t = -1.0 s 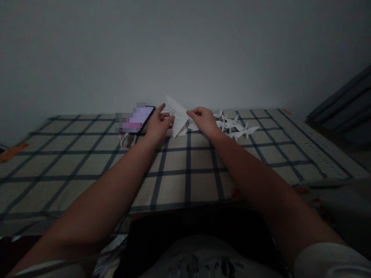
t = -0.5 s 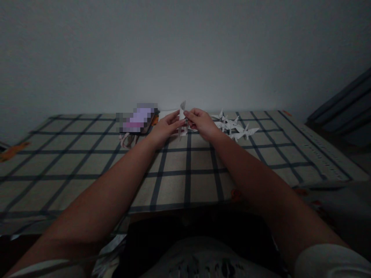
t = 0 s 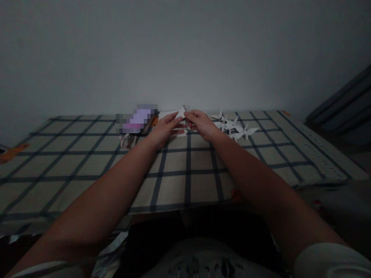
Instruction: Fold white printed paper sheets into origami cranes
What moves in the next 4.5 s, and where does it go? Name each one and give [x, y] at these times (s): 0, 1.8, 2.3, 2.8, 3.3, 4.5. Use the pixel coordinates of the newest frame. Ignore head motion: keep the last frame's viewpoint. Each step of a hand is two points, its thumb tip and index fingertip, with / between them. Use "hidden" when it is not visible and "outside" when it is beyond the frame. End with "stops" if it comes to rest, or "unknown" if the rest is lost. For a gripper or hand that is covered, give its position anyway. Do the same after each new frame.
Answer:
left hand: [183, 118]/[185, 115] [172, 108]/[180, 108] [180, 118]/[179, 114] [181, 118]/[181, 118] [182, 118]/[180, 117] [179, 115]/[178, 117]
right hand: [183, 112]/[186, 119] [181, 115]/[182, 122] [185, 112]/[188, 111] [184, 114]/[190, 122] [183, 114]/[185, 121] [184, 113]/[185, 121]

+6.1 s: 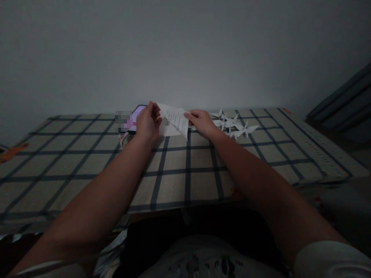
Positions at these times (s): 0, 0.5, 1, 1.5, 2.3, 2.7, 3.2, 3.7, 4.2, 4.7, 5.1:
white printed paper sheet: [177, 118] [178, 115] [178, 116] [180, 115] [186, 109] [187, 106] [195, 102] [188, 106] [198, 99] [189, 107] [180, 112]
left hand: [154, 100]/[160, 107] [179, 115]/[178, 120] [179, 117]/[179, 118] [178, 113]/[178, 121] [183, 119]/[181, 124] [183, 119]/[181, 124] [182, 119]/[182, 123] [186, 122]/[185, 126] [183, 121]/[185, 119] [187, 129]/[188, 124] [177, 113]/[179, 116]
right hand: [183, 113]/[185, 121] [184, 110]/[186, 119] [188, 103]/[188, 117] [183, 112]/[185, 120] [189, 107]/[191, 116] [192, 103]/[193, 113] [199, 99]/[200, 110] [192, 104]/[194, 114] [202, 97]/[202, 108] [193, 104]/[195, 112] [184, 111]/[187, 120]

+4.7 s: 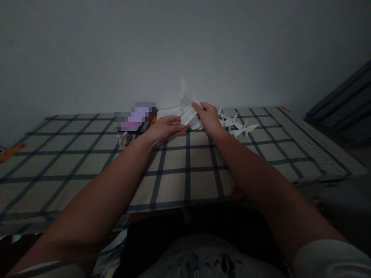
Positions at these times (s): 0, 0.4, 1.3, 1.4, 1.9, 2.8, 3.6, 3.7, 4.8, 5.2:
white printed paper sheet: [188, 106] [180, 111] [185, 121] [185, 121] [185, 122] [186, 117] [183, 118] [183, 119] [182, 112] [181, 110]
left hand: [187, 128]/[188, 123] [176, 113]/[178, 115] [181, 119]/[182, 121] [181, 120]/[182, 121] [180, 119]/[181, 119] [180, 118]/[180, 119] [165, 109]/[169, 111] [171, 110]/[174, 114] [179, 113]/[179, 109] [180, 114]/[181, 111]
right hand: [192, 103]/[195, 112] [184, 110]/[187, 119] [182, 117]/[182, 116] [182, 116]/[183, 116] [199, 98]/[197, 99] [183, 110]/[184, 111] [188, 104]/[188, 106] [184, 110]/[184, 111] [180, 113]/[188, 120] [182, 109]/[187, 117]

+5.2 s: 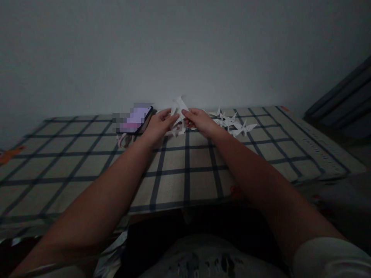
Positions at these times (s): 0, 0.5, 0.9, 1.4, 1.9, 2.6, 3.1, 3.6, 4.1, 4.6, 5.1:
white printed paper sheet: [179, 110] [175, 110] [177, 113] [175, 109] [173, 112] [171, 111] [171, 114] [182, 121] [183, 123] stops
left hand: [178, 115]/[179, 112] [169, 114]/[169, 109] [171, 110]/[173, 112] [169, 111]/[172, 109] [166, 112]/[171, 111] [170, 106]/[177, 110] [172, 111]/[174, 113] unknown
right hand: [181, 109]/[185, 118] [187, 108]/[191, 111] [188, 111]/[187, 107] [185, 114]/[183, 107] [187, 113]/[177, 106] [186, 122]/[174, 114] [179, 121]/[175, 107] [183, 112]/[183, 100] [183, 110]/[183, 105] [182, 112]/[186, 116] [182, 111]/[186, 116]

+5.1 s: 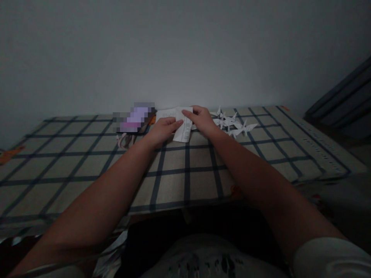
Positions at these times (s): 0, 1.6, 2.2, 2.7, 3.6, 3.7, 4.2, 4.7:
white printed paper sheet: [184, 124] [181, 113] [177, 111] [176, 111] [168, 116] [168, 117] [173, 122] [176, 115]
left hand: [184, 122]/[182, 128] [181, 119]/[178, 126] [179, 118]/[176, 122] [175, 115]/[176, 117] [174, 111]/[172, 109] [173, 110]/[170, 109] [175, 111]/[173, 111] [166, 107]/[164, 110]
right hand: [182, 110]/[186, 116] [183, 108]/[187, 112] [181, 112]/[185, 119] [181, 112]/[184, 118] [178, 120]/[187, 128] [178, 121]/[187, 128] [178, 121]/[181, 126] [185, 109]/[186, 113]

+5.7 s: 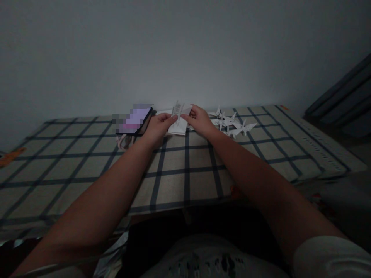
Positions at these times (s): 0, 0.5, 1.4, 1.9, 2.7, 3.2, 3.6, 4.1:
white printed paper sheet: [180, 120] [180, 120] [187, 126] [186, 125] [185, 128] [183, 125] [182, 119] [176, 121]
left hand: [178, 116]/[176, 121] [178, 117]/[177, 121] [184, 123]/[181, 126] [184, 122]/[181, 125] [182, 124]/[180, 127] [180, 119]/[179, 121] [173, 116]/[174, 117] [163, 109]/[163, 106]

